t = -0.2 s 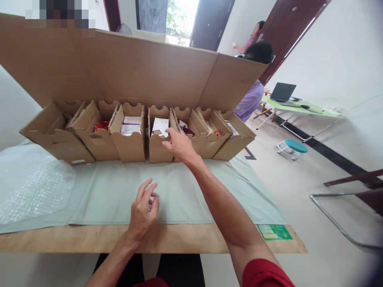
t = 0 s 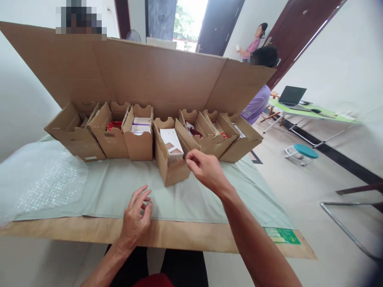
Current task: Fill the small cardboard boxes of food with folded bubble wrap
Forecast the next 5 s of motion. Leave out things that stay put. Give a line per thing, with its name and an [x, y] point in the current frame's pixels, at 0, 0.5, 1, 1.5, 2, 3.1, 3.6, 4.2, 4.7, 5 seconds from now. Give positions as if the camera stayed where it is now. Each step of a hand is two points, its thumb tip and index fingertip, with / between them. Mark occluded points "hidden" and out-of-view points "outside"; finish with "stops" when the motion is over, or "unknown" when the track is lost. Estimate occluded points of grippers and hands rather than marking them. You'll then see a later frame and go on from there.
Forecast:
cardboard box holding a white carton: [174, 153] [217, 200] [204, 190] [203, 189] [208, 189] [216, 167] stops
white carton with brown picture: [171, 143] [215, 203] [207, 190] [203, 189] [216, 161] stops
bubble wrap sheet: [51, 183] [51, 183] [51, 183] [51, 183] [51, 183] [51, 183] [45, 181] [124, 226] [170, 221] [165, 224]
left hand: [148, 201]/[152, 192] [179, 223]/[173, 191] [179, 217]/[166, 175] [177, 215]/[171, 174] [179, 214]/[171, 176] [107, 206]/[109, 194] [71, 195]/[75, 196] [181, 230]/[185, 231] [158, 263]/[170, 228] [135, 261]/[157, 237]
right hand: [190, 160]/[187, 163] [270, 228]/[263, 205] [246, 192]/[238, 180] [220, 197]/[201, 181] [237, 189]/[226, 165] [206, 215]/[204, 205] [199, 201]/[199, 193] [190, 207]/[180, 203] [219, 217]/[218, 213] [231, 251]/[225, 231]

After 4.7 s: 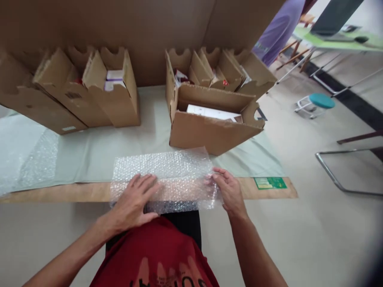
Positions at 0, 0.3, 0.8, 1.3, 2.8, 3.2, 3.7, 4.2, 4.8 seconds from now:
bubble wrap sheet: [165, 180] [163, 182] [163, 177] [161, 174] [163, 180] [160, 164] [160, 160] stops
left hand: [155, 211]/[163, 186] [136, 211]/[152, 194] [123, 194]/[126, 189] [120, 176]/[117, 179] [148, 200]/[161, 188] [149, 188]/[153, 183] [146, 173]/[144, 162] [151, 173]/[150, 164] [149, 176]/[145, 161]
right hand: [211, 173]/[212, 169] [222, 199]/[217, 184] [214, 189]/[212, 193] [205, 173]/[207, 176] [182, 206]/[187, 187] [170, 185]/[167, 180] [162, 169]/[166, 156] [164, 164]/[167, 150] [168, 169]/[169, 152]

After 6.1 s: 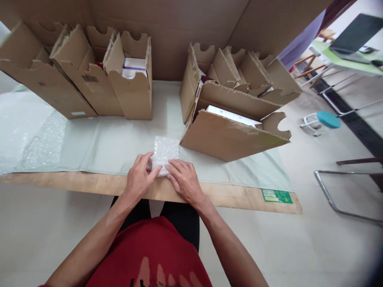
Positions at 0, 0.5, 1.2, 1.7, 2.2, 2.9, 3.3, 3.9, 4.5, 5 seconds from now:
cardboard box holding a white carton: [233, 124] [233, 124] [233, 124] [233, 129] [234, 127] [247, 123] [235, 130] [161, 130] [156, 136] [165, 123]
white carton with brown picture: [233, 116] [233, 116] [233, 116] [233, 116] [233, 116] [233, 116] [236, 123] [173, 124] [162, 130] [169, 118]
bubble wrap sheet: [166, 156] [161, 180] [189, 190] [222, 96] [206, 113] [209, 113] hidden hidden [131, 152] hidden
left hand: [156, 166]/[153, 155] [158, 179]/[158, 170] [177, 190]/[185, 172] [197, 127]/[209, 125] [192, 131]/[204, 131] [191, 129]/[194, 115] [206, 131]/[198, 114] [137, 153]/[127, 144] [142, 180]/[121, 160] [171, 183]/[163, 160]
right hand: [170, 175]/[165, 168] [167, 181]/[163, 183] [199, 188]/[194, 184] [230, 97]/[219, 104] [216, 105]/[199, 112] [278, 102]/[263, 100] [255, 147]/[255, 136] [212, 156]/[214, 135] [193, 134]/[192, 118] [189, 123]/[187, 109]

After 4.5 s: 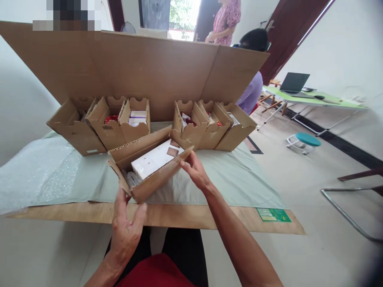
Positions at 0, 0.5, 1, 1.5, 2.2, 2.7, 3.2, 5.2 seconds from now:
cardboard box holding a white carton: [153, 163] [159, 153] [164, 138] [167, 127] [163, 122] stops
white carton with brown picture: [157, 159] [162, 150] [166, 132] [167, 120] [165, 117] stops
cardboard box of white and purple packs: [136, 120] [136, 120] [136, 120] [136, 120] [133, 121] [137, 154] [176, 174] [190, 150]
left hand: [142, 203]/[124, 185] [167, 204]/[159, 182] [183, 177]/[170, 156] [181, 160]/[171, 144] [134, 197]/[137, 188] [119, 200]/[103, 187] [147, 199]/[135, 182] [102, 171]/[102, 162]
right hand: [179, 160]/[178, 149] [176, 152]/[175, 142] [183, 156]/[177, 153] [183, 160]/[180, 157] [142, 129]/[140, 123] [166, 175]/[162, 178] [203, 201]/[204, 189] unknown

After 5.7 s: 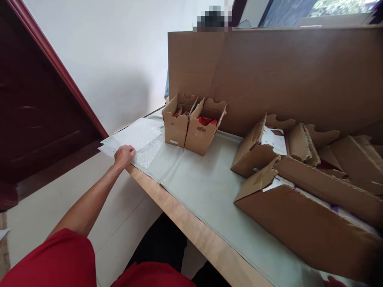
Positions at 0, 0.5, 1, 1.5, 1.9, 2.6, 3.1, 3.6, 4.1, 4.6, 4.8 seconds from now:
bubble wrap sheet: [133, 137] [135, 148] [200, 234] [256, 271] outside [259, 279] [252, 273] [250, 271] [243, 267] [254, 277] [244, 267]
left hand: [134, 152]/[135, 153] [138, 160]/[140, 163] [181, 240]/[182, 237] [209, 234]/[207, 236] [218, 262]/[229, 276] [219, 238]/[214, 229] [216, 234]/[214, 218] [247, 285]/[263, 273] outside/[254, 274] [224, 239]/[225, 225] [211, 229]/[211, 218]

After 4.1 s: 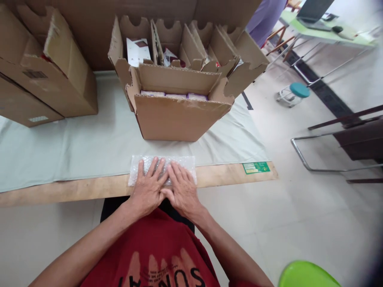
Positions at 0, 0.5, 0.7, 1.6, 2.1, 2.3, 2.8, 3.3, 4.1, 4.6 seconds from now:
cardboard box of white and purple packs: [178, 105] [178, 105] [178, 105] [178, 105] [178, 105] [178, 105] [178, 105] [178, 105] [132, 121] [140, 140]
bubble wrap sheet: [163, 171] [168, 170] [166, 169] [184, 142] [189, 79] [185, 87] [183, 93] [184, 89] [134, 112] [137, 131]
left hand: [168, 185]/[172, 167] [142, 167]/[141, 157] [135, 167]/[134, 160] [130, 139]/[128, 137] [139, 79]/[140, 86] [138, 91]/[137, 93] [148, 81]/[143, 80] unknown
right hand: [161, 186]/[167, 165] [195, 167]/[196, 156] [188, 165]/[190, 156] [240, 128]/[247, 127] [236, 74]/[233, 76] [225, 90]/[223, 91] [225, 75]/[225, 78] [250, 59]/[241, 83] [173, 134]/[185, 101] [178, 160]/[182, 134]

